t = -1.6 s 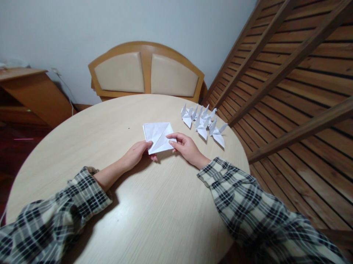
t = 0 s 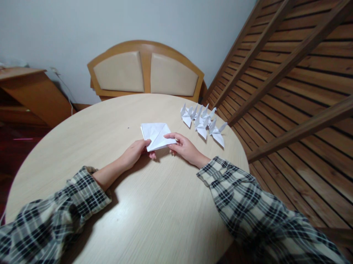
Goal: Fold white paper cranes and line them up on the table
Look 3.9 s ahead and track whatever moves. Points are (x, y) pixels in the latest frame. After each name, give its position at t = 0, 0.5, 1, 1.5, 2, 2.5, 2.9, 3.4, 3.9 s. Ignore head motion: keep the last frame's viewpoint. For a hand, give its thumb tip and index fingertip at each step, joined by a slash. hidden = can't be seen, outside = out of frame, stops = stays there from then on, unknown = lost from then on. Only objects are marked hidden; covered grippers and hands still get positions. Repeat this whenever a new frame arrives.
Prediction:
partly folded white paper: (157, 136) (157, 141) (158, 144) (160, 146) (163, 150) (165, 151) (165, 151) (159, 151) (158, 151)
left hand: (152, 141)/(156, 153) (158, 154)/(157, 161) (150, 137)/(154, 134) (153, 143)/(156, 137) (155, 145)/(158, 136) (152, 140)/(160, 139) (157, 148)/(161, 140) (155, 144)/(158, 143) (154, 140)/(155, 144)
right hand: (168, 146)/(164, 137) (171, 146)/(164, 138) (171, 146)/(164, 143) (175, 148)/(163, 141) (175, 147)/(164, 142) (169, 141)/(165, 141) (169, 141)/(166, 141) (167, 143)/(165, 145) (166, 143)/(166, 147)

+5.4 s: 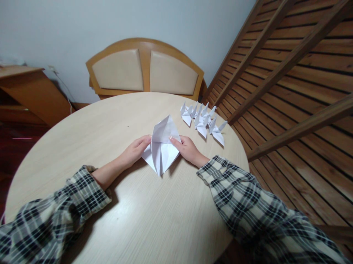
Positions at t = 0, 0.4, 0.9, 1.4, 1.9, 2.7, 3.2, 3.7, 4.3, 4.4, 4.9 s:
left hand: (153, 138)/(158, 144) (156, 141)/(158, 147) (157, 142)/(159, 146) (157, 141)/(158, 147) (156, 141)/(153, 152) (157, 142)/(158, 150) (158, 145)/(161, 149) (159, 146)/(162, 147) (158, 145)/(162, 146) (157, 144)/(160, 148) (155, 141)/(155, 146)
right hand: (169, 138)/(173, 146) (167, 140)/(172, 148) (167, 141)/(170, 149) (166, 141)/(171, 149) (166, 142)/(172, 149) (166, 141)/(172, 148) (167, 139)/(172, 147) (168, 139)/(172, 146) (168, 138)/(172, 146) (168, 139)/(172, 147) (180, 129)/(170, 144)

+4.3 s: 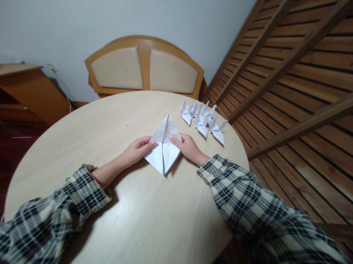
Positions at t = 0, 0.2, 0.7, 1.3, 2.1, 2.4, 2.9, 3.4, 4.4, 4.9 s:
left hand: (158, 144)/(162, 145) (157, 143)/(160, 147) (155, 140)/(155, 145) (152, 138)/(156, 141) (153, 139)/(157, 141) (154, 139)/(157, 141) (154, 139)/(157, 143) (155, 140)/(155, 144) (154, 137)/(156, 141) (156, 140)/(158, 142)
right hand: (168, 137)/(173, 145) (168, 137)/(172, 146) (180, 128)/(170, 143) (175, 132)/(172, 141) (168, 137)/(164, 137) (168, 138)/(165, 138) (167, 139)/(166, 140) (167, 140)/(167, 141) (162, 142)/(160, 138) (162, 140)/(161, 138)

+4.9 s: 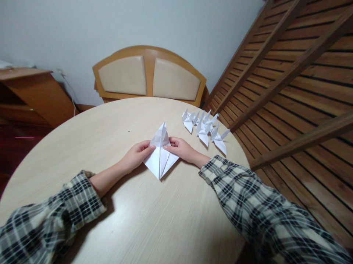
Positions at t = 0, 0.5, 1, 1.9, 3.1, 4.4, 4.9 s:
partly folded white paper: (161, 153) (156, 144) (157, 144) (156, 151) (156, 150) (156, 143) (159, 130)
left hand: (157, 148)/(158, 149) (154, 138)/(152, 140) (149, 127)/(150, 128) (151, 128)/(154, 131) (159, 136)/(161, 135) (139, 116)/(148, 120) (155, 129)/(155, 125)
right hand: (163, 148)/(162, 145) (158, 141)/(153, 137) (158, 140)/(156, 141) (156, 143)/(157, 146) (156, 144)/(157, 147) (158, 137)/(156, 138) (163, 130)/(163, 122)

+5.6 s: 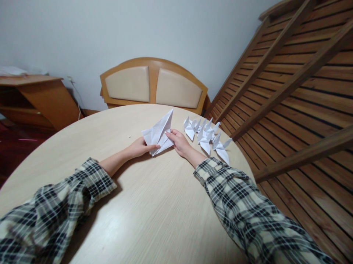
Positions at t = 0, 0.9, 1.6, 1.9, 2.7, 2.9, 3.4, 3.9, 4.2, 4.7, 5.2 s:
partly folded white paper: (159, 135) (161, 129) (156, 118) (162, 130) (159, 139) (160, 140) (162, 143) (161, 143) (161, 142) (161, 144) (162, 146)
left hand: (160, 147)/(160, 140) (160, 145)/(157, 153) (145, 132)/(148, 126) (154, 141)/(160, 133) (160, 152)/(162, 149) (163, 154)/(162, 154) (159, 157)/(160, 151) (159, 155)/(157, 155) (158, 153)/(157, 155) (159, 156)/(161, 154) (159, 160)/(166, 159)
right hand: (164, 132)/(165, 133) (165, 129)/(164, 135) (165, 128)/(162, 134) (176, 122)/(162, 130) (167, 138)/(162, 134) (169, 138)/(163, 137) (172, 144)/(166, 144) stops

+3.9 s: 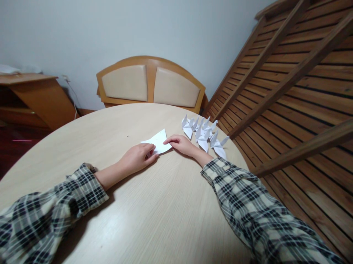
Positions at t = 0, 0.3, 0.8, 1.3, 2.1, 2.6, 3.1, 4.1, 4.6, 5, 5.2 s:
left hand: (157, 155)/(155, 155) (156, 153)/(155, 154) (157, 156)/(159, 154) (157, 160)/(164, 158) (158, 160)/(163, 158) (157, 160)/(161, 154) (157, 160)/(162, 160) (162, 164)/(162, 161) (149, 152)/(159, 150) (140, 147)/(148, 146) (147, 148)/(151, 147)
right hand: (170, 144)/(164, 145) (168, 146)/(163, 145) (171, 144)/(165, 145) (169, 144)/(165, 145) (165, 144)/(167, 146) (165, 145)/(168, 147) (166, 145)/(167, 144) (165, 148)/(164, 144) (164, 149)/(164, 149) (165, 148)/(164, 148) (166, 147)/(165, 148)

